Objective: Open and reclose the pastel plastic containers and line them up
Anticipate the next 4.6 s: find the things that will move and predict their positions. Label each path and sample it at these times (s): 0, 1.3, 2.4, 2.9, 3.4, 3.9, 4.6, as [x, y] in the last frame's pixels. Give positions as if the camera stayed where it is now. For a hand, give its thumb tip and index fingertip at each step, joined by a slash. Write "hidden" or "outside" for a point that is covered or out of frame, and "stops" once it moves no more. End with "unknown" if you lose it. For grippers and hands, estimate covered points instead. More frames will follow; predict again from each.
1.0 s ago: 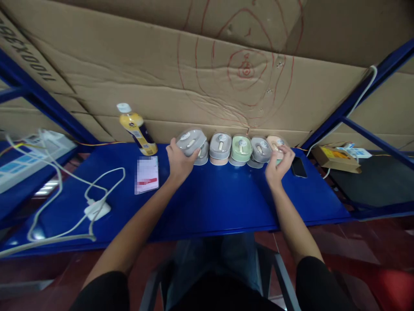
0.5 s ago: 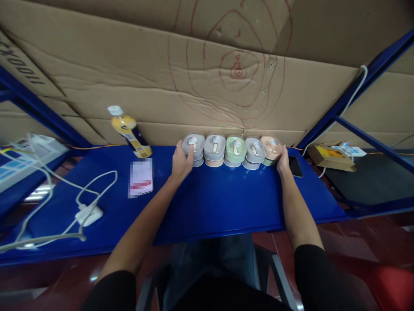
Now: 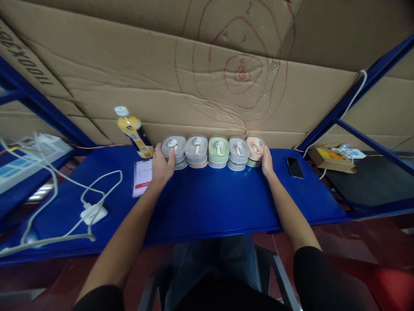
peach plastic container: hidden [212, 184] [190, 176] [187, 178] [227, 180] stops
clear lid with sticker: hidden [214, 182] [242, 176] [249, 180] [254, 176] [231, 177] [230, 176]
left hand: [173, 150]/[161, 143] [212, 200]/[209, 169] [191, 188]/[193, 178] [189, 187]/[187, 172] [223, 190]/[226, 171] [229, 193]/[222, 165] [227, 192]/[220, 166]

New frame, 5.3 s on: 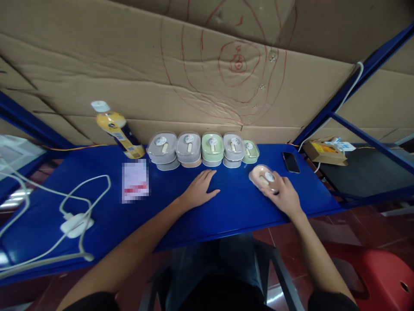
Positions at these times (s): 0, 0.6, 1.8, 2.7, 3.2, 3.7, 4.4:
peach plastic container: [263, 179] [265, 150] stops
green plastic container: [250, 151] [250, 151] [214, 192] [188, 182] [213, 188] stops
clear lid with sticker: hidden hidden [216, 189] [242, 179] [232, 179] [215, 184] [215, 185]
left hand: [218, 189]/[218, 171] [219, 189]/[220, 175] [215, 209]/[213, 172] [186, 191]/[188, 181] [210, 201]/[210, 175] [214, 202]/[208, 169] [213, 204]/[211, 172]
right hand: [262, 188]/[272, 171] [262, 157]/[273, 146] [213, 208]/[213, 176] [238, 189]/[243, 172] [229, 195]/[232, 168] [212, 203]/[210, 176] [213, 202]/[210, 176]

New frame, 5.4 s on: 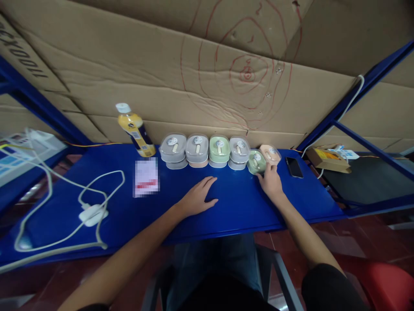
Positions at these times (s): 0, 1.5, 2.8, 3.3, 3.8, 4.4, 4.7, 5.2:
grey plastic container: [239, 149] [217, 188] [215, 185] [217, 188] [218, 189] [267, 155] [271, 147] [273, 148]
clear lid with sticker: hidden [219, 185] [233, 178] [218, 185] [220, 186] hidden hidden hidden
left hand: [216, 199]/[218, 178] [216, 203]/[211, 173] [213, 196]/[208, 172] [219, 204]/[211, 172] [217, 203]/[211, 172] [215, 197]/[211, 174] [214, 197]/[213, 175] [214, 197]/[214, 177]
right hand: [256, 171]/[264, 164] [222, 208]/[217, 175] [228, 191]/[229, 169] [214, 206]/[210, 180] [219, 205]/[215, 178] [259, 167]/[272, 150] [265, 150]/[279, 144] [233, 168]/[236, 152]

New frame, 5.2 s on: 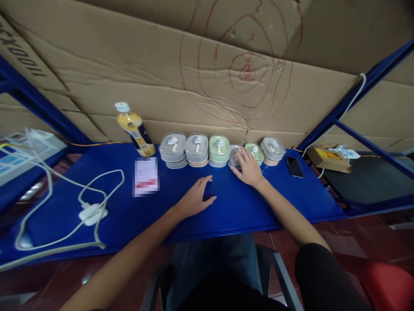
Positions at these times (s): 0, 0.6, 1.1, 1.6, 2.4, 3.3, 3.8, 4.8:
grey plastic container: [236, 157] [227, 185] [217, 191] [200, 176] [196, 177] [196, 177] [200, 175] [222, 188]
clear lid with sticker: hidden [229, 182] [234, 179] [243, 179] [246, 180] [245, 181] [242, 178] [223, 185]
left hand: [215, 197]/[214, 177] [218, 208]/[213, 174] [216, 205]/[218, 184] [199, 187]/[201, 178] [231, 199]/[240, 196] [234, 200]/[238, 199] [201, 186]/[194, 167] [219, 205]/[213, 172]
right hand: [233, 167]/[236, 152] [226, 197]/[228, 174] [230, 191]/[232, 170] [240, 189]/[244, 170] [235, 182]/[229, 177] [239, 176]/[235, 170] [239, 189]/[241, 167] [223, 203]/[217, 177]

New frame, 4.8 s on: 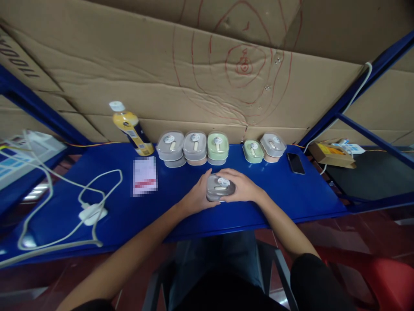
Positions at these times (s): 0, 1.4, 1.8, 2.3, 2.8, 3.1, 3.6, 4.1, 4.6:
grey plastic container: [220, 187] [213, 185] [212, 186] [231, 174] [239, 163] [235, 150] stops
green plastic container: [217, 145] [217, 145] [217, 145] [217, 145] [217, 145] [217, 145] [219, 143] [217, 189] [215, 184]
clear lid with sticker: hidden hidden hidden hidden hidden hidden hidden [219, 186] [229, 171]
left hand: [218, 203]/[212, 170] [226, 202]/[225, 204] [201, 173]/[200, 173] [204, 178]/[202, 175] [205, 180]/[203, 177] [204, 180]/[204, 177] [203, 179]/[202, 175] [212, 202]/[211, 170] [214, 197]/[211, 172]
right hand: [221, 201]/[215, 175] [220, 197]/[211, 176] [213, 201]/[208, 175] [226, 184]/[236, 163] [238, 173]/[247, 165] [232, 155]/[236, 150] [217, 152]/[229, 139] [230, 205]/[219, 177] [223, 183]/[225, 162]

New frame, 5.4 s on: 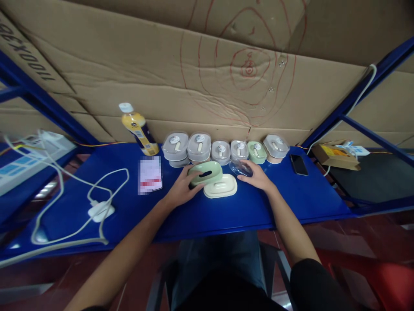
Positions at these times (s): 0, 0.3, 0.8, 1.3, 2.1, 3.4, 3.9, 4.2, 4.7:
green plastic container: [206, 174] [221, 182] [220, 184] [221, 185] [257, 144] stops
grey plastic container: [221, 152] [221, 152] [221, 152] [221, 152] [221, 152] [218, 188] [210, 176] [205, 175] [219, 186]
clear lid with sticker: [241, 168] [228, 179] [222, 181] [223, 183] hidden hidden hidden hidden hidden
clear lid with sticker: hidden hidden hidden hidden hidden [225, 175] [240, 166] [240, 168] [222, 182]
left hand: [204, 185]/[204, 174] [219, 195]/[215, 171] [220, 198]/[214, 169] [220, 199]/[216, 171] [217, 193]/[215, 174] [214, 201]/[215, 174] [206, 188]/[209, 180] [202, 184]/[203, 177] [218, 198]/[213, 169]
right hand: [238, 177]/[238, 161] [227, 192]/[223, 167] [219, 198]/[214, 174] [222, 202]/[219, 176] [251, 145]/[264, 140] [222, 189]/[223, 165] [235, 173]/[239, 161] [235, 174]/[239, 161] [220, 199]/[215, 174]

